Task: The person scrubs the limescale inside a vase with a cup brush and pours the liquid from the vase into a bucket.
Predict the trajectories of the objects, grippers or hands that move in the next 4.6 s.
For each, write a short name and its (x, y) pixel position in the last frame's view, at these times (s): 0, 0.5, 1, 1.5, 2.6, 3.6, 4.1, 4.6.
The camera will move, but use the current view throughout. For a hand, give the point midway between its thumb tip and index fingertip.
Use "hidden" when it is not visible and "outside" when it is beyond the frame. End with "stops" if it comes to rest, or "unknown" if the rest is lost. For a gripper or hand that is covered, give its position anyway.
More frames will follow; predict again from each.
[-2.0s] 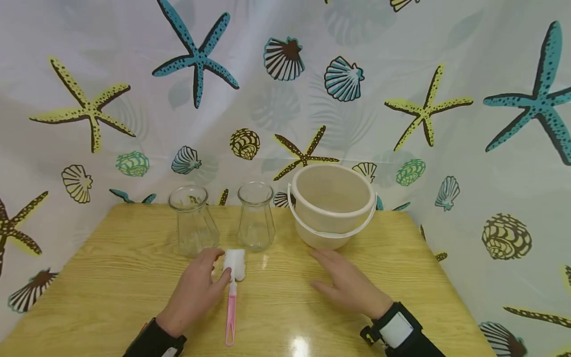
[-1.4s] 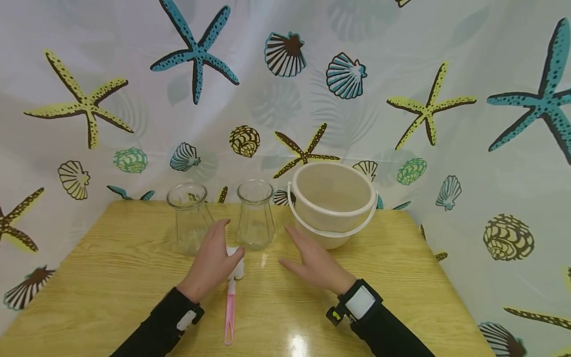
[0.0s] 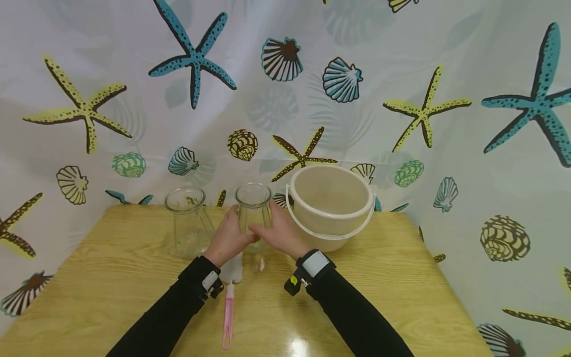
clear glass vase: (254, 217) (254, 217) (255, 218) (256, 223) (276, 259) (285, 276) stops
left hand: (252, 216) (254, 217) (254, 219) (257, 226) (278, 257) (282, 273) (282, 275) (268, 286)
right hand: (260, 208) (260, 206) (260, 207) (262, 214) (281, 248) (289, 261) (288, 262) (287, 265)

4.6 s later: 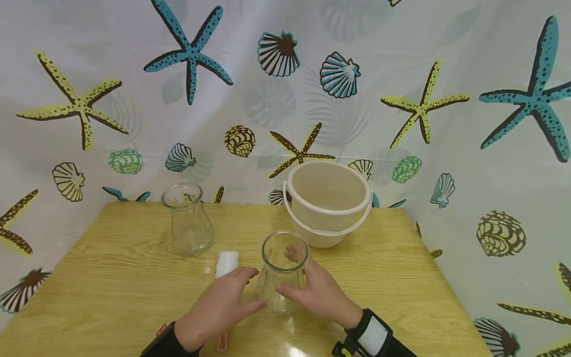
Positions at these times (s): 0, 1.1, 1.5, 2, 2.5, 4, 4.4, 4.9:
pink-handled sponge cup brush: (226, 270) (233, 291) (230, 292) (227, 293) (218, 288) (260, 211) (281, 232) (292, 260)
left hand: (265, 282) (243, 329) (241, 324) (245, 317) (252, 290) (253, 194) (274, 211) (288, 233)

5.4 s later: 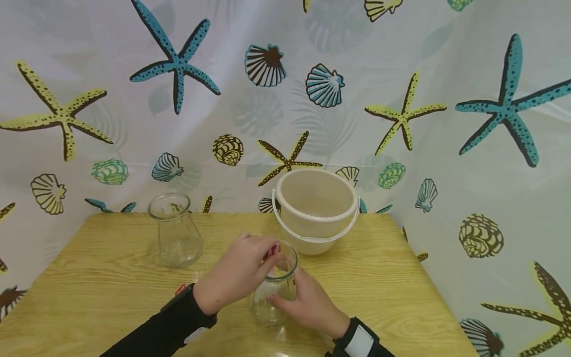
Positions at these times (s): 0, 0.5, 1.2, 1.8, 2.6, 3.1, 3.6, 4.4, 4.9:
pink-handled sponge cup brush: (269, 273) (280, 272) (269, 272) (279, 270) (272, 272) (275, 270) (283, 271) (272, 273) (276, 269)
left hand: (281, 253) (289, 254) (277, 253) (289, 249) (282, 259) (286, 253) (293, 254) (282, 256) (284, 246)

